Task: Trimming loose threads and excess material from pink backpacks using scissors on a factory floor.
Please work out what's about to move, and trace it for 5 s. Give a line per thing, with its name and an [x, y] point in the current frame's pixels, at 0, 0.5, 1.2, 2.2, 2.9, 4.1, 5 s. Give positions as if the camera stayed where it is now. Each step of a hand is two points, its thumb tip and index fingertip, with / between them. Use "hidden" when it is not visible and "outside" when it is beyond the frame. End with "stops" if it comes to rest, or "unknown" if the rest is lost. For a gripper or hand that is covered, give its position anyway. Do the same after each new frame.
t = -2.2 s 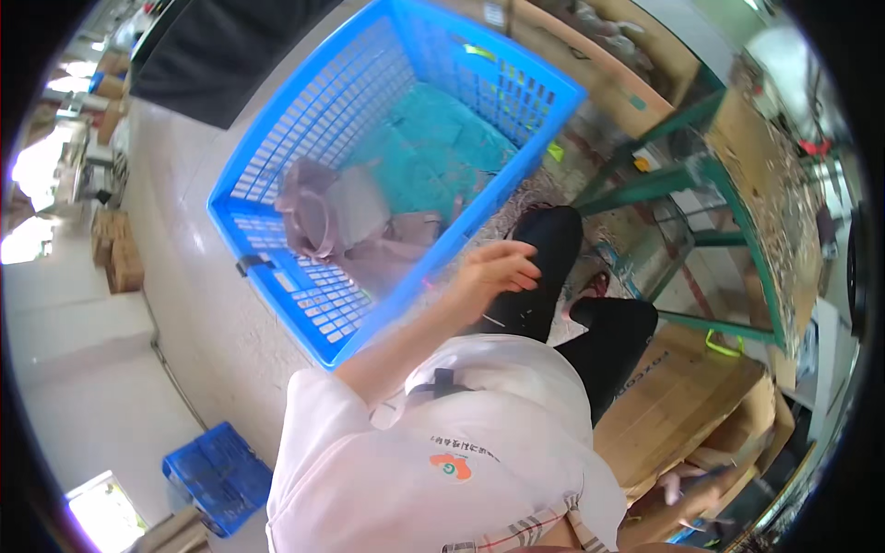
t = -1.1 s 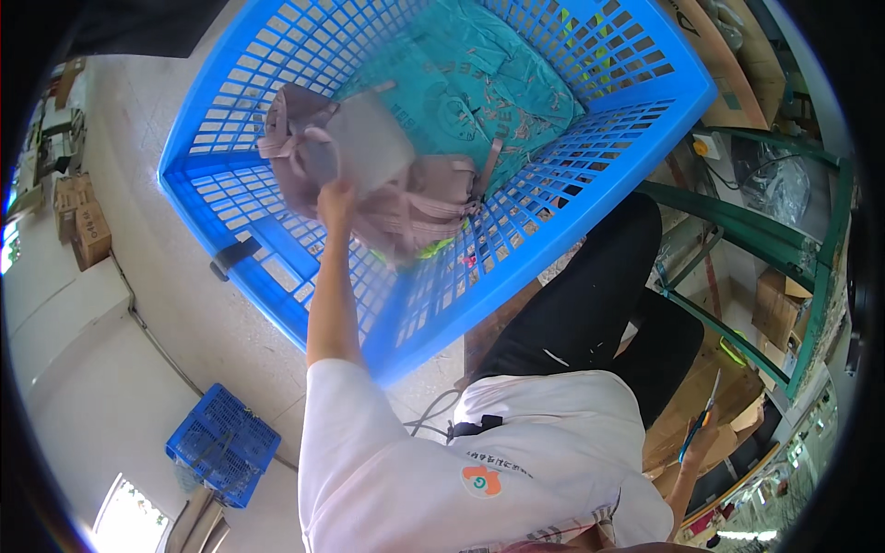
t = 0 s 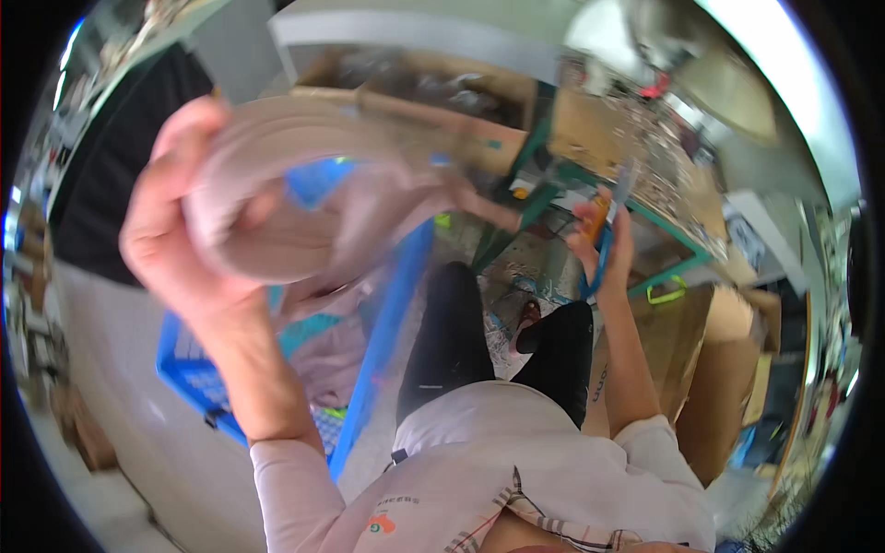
pink backpack panel with straps: [339, 221] [419, 260] [537, 311] [461, 314] [440, 312] [449, 302] [447, 301]
blue and yellow handled scissors: [608, 221] [566, 258] [602, 324] [629, 343] [597, 378] [596, 350] [605, 337]
right hand: [574, 232]/[601, 193] [537, 283]/[549, 238] [574, 353]/[573, 313] [610, 362]/[612, 326] [585, 409]/[588, 368] [587, 385]/[593, 342] [596, 386]/[598, 326]

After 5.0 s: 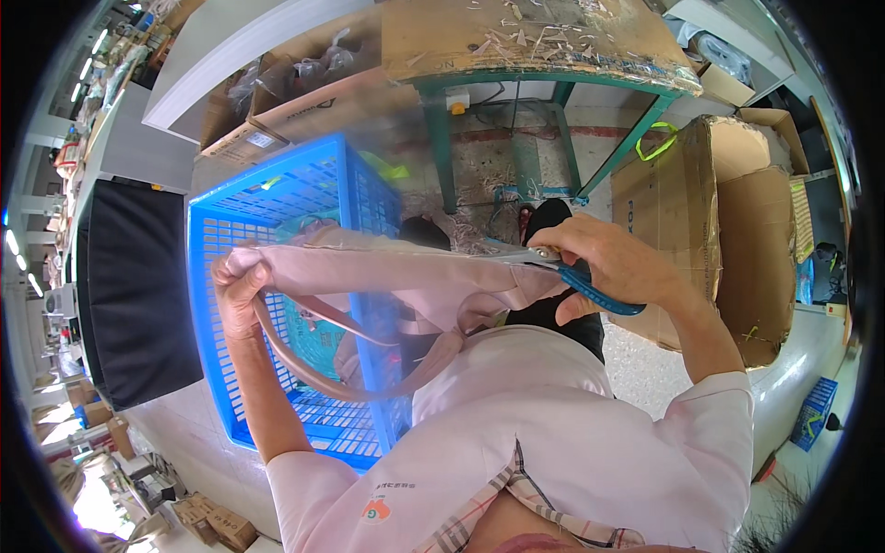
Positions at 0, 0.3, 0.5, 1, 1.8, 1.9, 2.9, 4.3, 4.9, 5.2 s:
pink backpack panel with straps: [387, 283] [387, 285] [384, 286] [381, 289] [378, 290] [378, 291] [373, 296] [366, 295] [379, 294] [390, 285]
blue and yellow handled scissors: [550, 263] [540, 266] [528, 268] [518, 275] [502, 272] [502, 268] [484, 272] [464, 263] [461, 269] [480, 236]
left hand: [263, 269]/[258, 256] [260, 273]/[256, 260] [263, 279]/[260, 269] [264, 283]/[261, 275] [276, 293]/[269, 285] [275, 294]/[268, 285] [283, 295]/[278, 287] [314, 286]/[302, 279] [328, 284]/[318, 271] [337, 275]/[330, 259]
right hand: [555, 329]/[541, 250] [546, 324]/[534, 255] [533, 326]/[519, 256] [526, 329]/[520, 268] [508, 329]/[499, 264] [510, 326]/[501, 260] [491, 329]/[480, 261] [467, 312]/[470, 250] [461, 312]/[462, 256] [462, 294]/[462, 225]

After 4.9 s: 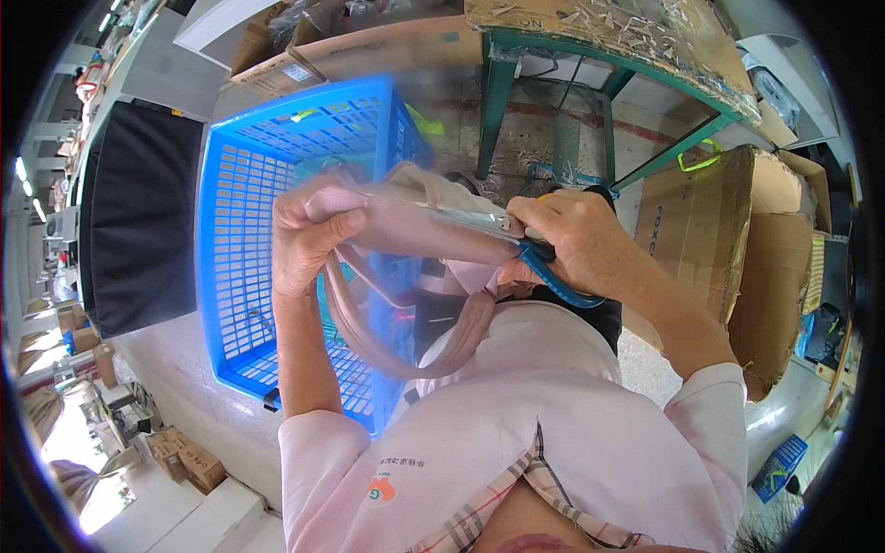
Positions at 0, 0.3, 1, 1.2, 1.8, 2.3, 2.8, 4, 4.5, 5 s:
pink backpack panel with straps: [422, 242] [438, 234] [460, 217] [460, 217] [460, 219] [486, 219] [489, 223] [499, 227] [499, 227] [522, 216]
blue and yellow handled scissors: [514, 231] [542, 201] [559, 190] [579, 217] [569, 221] [591, 175] [607, 182] [601, 192] [599, 188] [621, 172]
left hand: [367, 222]/[358, 206] [379, 213]/[373, 194] [374, 186]/[372, 164] [365, 184]/[364, 163] [360, 185]/[360, 164] [395, 185]/[387, 167] [404, 191]/[392, 172] [423, 203]/[414, 187] [426, 202]/[426, 184] [444, 202]/[445, 138]
right hand: [506, 276]/[518, 217] [514, 258]/[524, 186] [531, 231]/[534, 179] [558, 267]/[567, 195] [553, 262]/[566, 206] [570, 244]/[584, 154] [582, 255]/[600, 160] [583, 234]/[608, 179] [585, 234]/[605, 182] [587, 217]/[584, 165]

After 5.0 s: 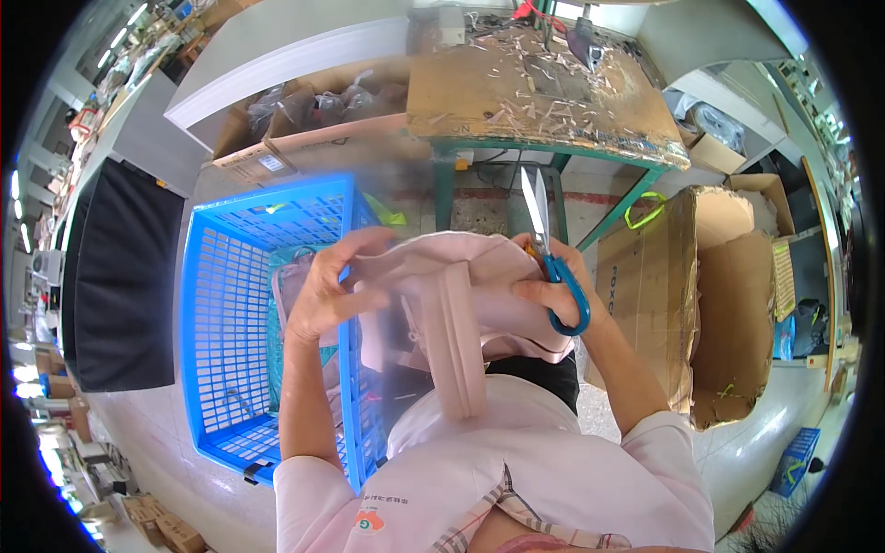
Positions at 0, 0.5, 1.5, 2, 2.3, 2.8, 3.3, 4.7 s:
pink backpack panel with straps: [456, 301] [455, 291] [493, 157] [493, 149] [484, 166] [472, 247] [453, 291] [456, 304]
blue and yellow handled scissors: [543, 250] [576, 244] [617, 160] [617, 152] [601, 202] [592, 175] [539, 216] [560, 254]
left hand: [390, 296]/[389, 240] [363, 251]/[369, 248] [372, 98]/[374, 95] [386, 86]/[387, 87] [386, 100]/[388, 96] [409, 175]/[411, 168] [387, 287]/[387, 263] [394, 305]/[383, 292]
right hand: [515, 295]/[511, 249] [541, 276]/[541, 233] [581, 164]/[591, 150] [581, 154]/[592, 143] [570, 209]/[580, 192] [554, 234]/[569, 148] [512, 273]/[501, 221] [563, 283]/[571, 239]

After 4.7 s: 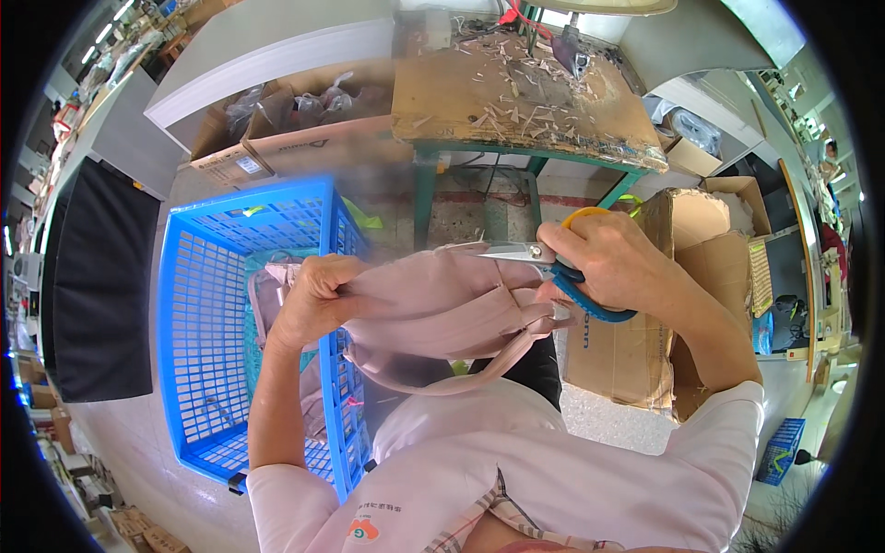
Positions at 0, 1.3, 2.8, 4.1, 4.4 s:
pink backpack panel with straps: [442, 307] [449, 327] [450, 310] [461, 118] [466, 118]
blue and yellow handled scissors: [546, 256] [539, 271] [556, 243] [583, 131] [589, 133]
left hand: [380, 309]/[370, 296] [398, 316]/[397, 298] [397, 309]/[391, 291] [465, 48]/[462, 30] [474, 50]/[470, 30]
right hand: [549, 285]/[557, 242] [553, 312]/[548, 255] [546, 289]/[552, 241] [555, 125]/[559, 121] [562, 128]/[564, 125]

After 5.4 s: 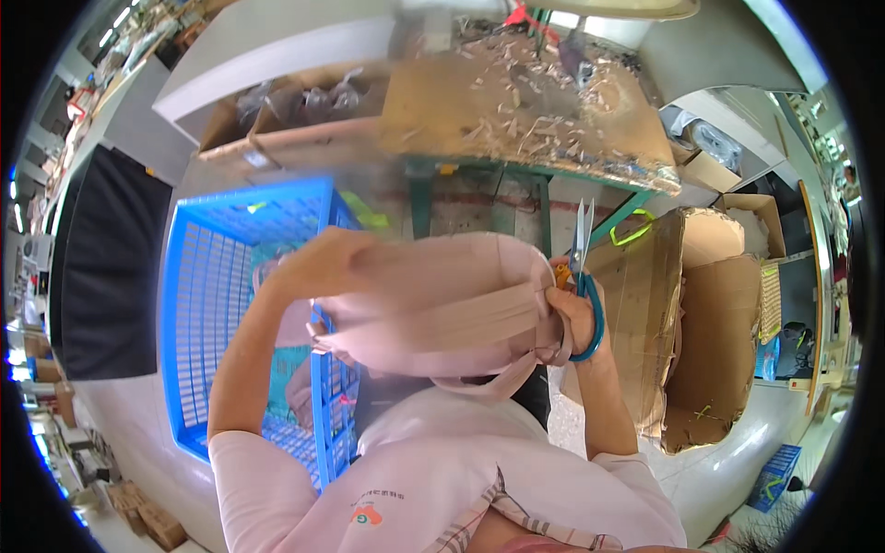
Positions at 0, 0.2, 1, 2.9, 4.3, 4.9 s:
pink backpack panel with straps: [440, 307] [427, 313] [405, 331] [394, 335] [379, 348] [367, 353]
blue and yellow handled scissors: [577, 270] [567, 276] [523, 279] [471, 289] [453, 302] [439, 317]
left hand: [375, 288]/[373, 259] [319, 291]/[311, 271] [264, 313]/[269, 287] [279, 323]/[279, 300] [287, 348]/[285, 327] [295, 357]/[285, 339]
right hand: [550, 292]/[553, 261] [540, 297]/[539, 264] [525, 346]/[512, 264] [491, 322]/[470, 270] [474, 355]/[468, 294] [451, 359]/[461, 308]

